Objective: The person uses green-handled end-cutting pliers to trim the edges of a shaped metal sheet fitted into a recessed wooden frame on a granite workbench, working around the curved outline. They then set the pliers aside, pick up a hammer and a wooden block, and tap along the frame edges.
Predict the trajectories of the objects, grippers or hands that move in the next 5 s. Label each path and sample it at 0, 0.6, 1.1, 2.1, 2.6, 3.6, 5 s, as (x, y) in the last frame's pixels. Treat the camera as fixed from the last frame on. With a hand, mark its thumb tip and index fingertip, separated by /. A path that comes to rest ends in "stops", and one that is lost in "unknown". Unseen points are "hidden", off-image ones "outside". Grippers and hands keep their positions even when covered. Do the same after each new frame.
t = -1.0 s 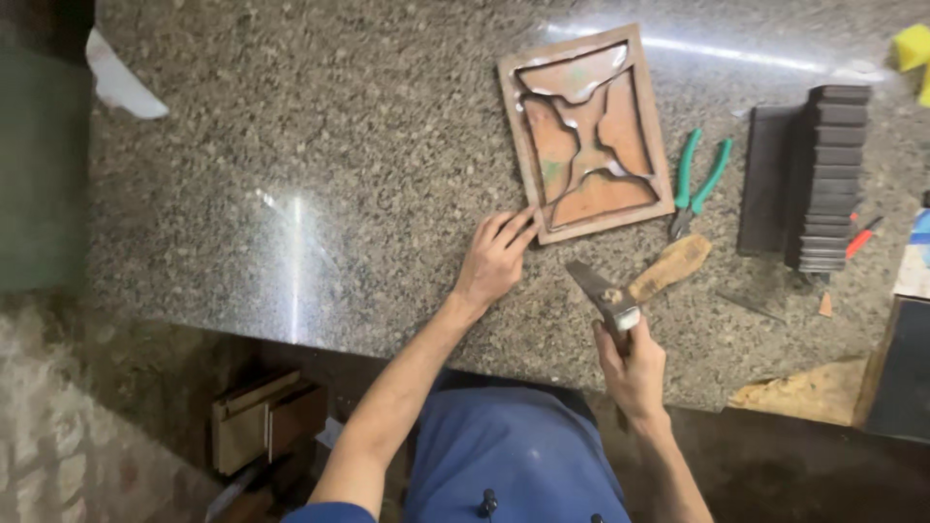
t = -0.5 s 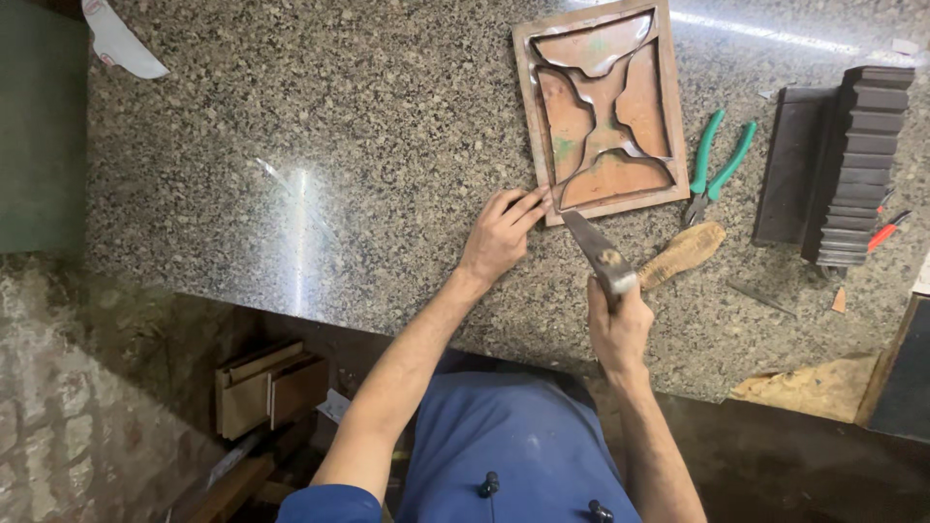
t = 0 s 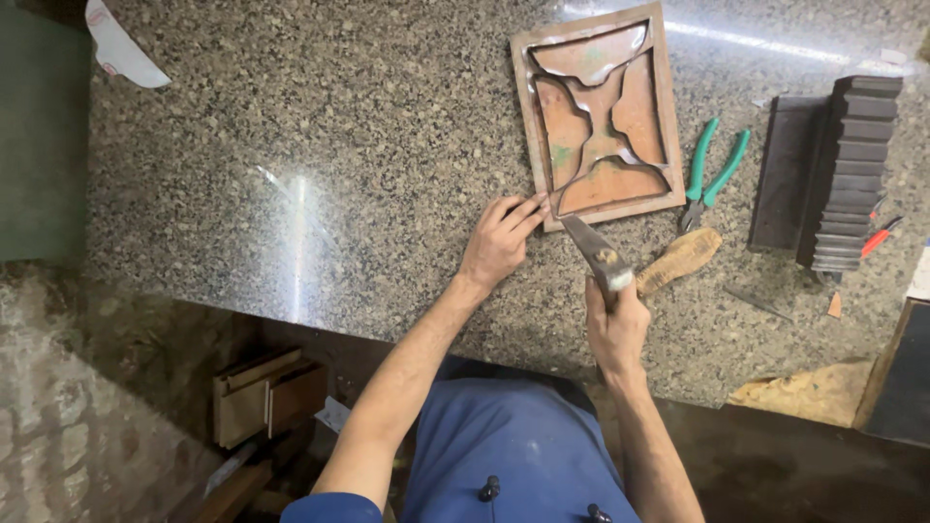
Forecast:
metal hammer with wooden handle: (609, 280) (606, 275) (608, 281) (616, 300) (570, 296) (479, 314) (481, 259)
wooden frame with shaped metal inserts: (597, 118) (597, 118) (597, 118) (597, 121) (612, 123) (599, 130) (582, 133)
left hand: (521, 231)/(544, 206) (521, 231)/(543, 207) (521, 230)/(544, 205) (520, 234)/(544, 210) (564, 337)/(563, 293) (499, 332)/(477, 316) (500, 272)/(473, 261)
right hand: (593, 280)/(606, 268) (591, 280)/(605, 270) (592, 278)/(604, 266) (598, 306)/(613, 297) (582, 312)/(591, 284) (600, 222)/(605, 205) (681, 270)/(682, 235)

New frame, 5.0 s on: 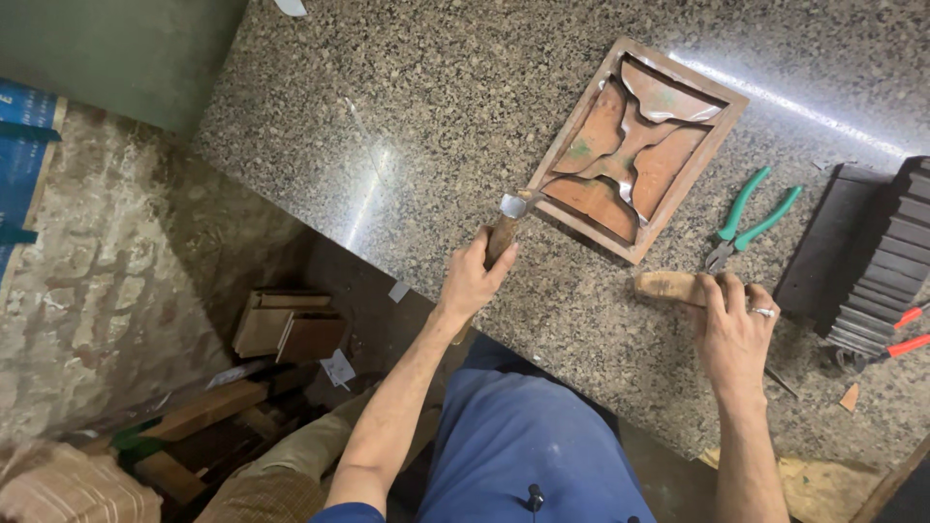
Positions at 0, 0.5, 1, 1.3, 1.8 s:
metal hammer with wooden handle: (503, 232) (501, 226) (511, 220) stops
wooden block mallet: (693, 291) (710, 268) (674, 231) (586, 262) (547, 196)
left hand: (515, 248)/(496, 234) (508, 245)/(495, 229) (511, 243)/(500, 217) (513, 245)/(504, 218) (520, 240)/(508, 219)
right hand: (696, 311)/(706, 276) (729, 272)/(717, 275) (671, 273)/(723, 232) (608, 271)/(604, 239) (573, 249)/(562, 210)

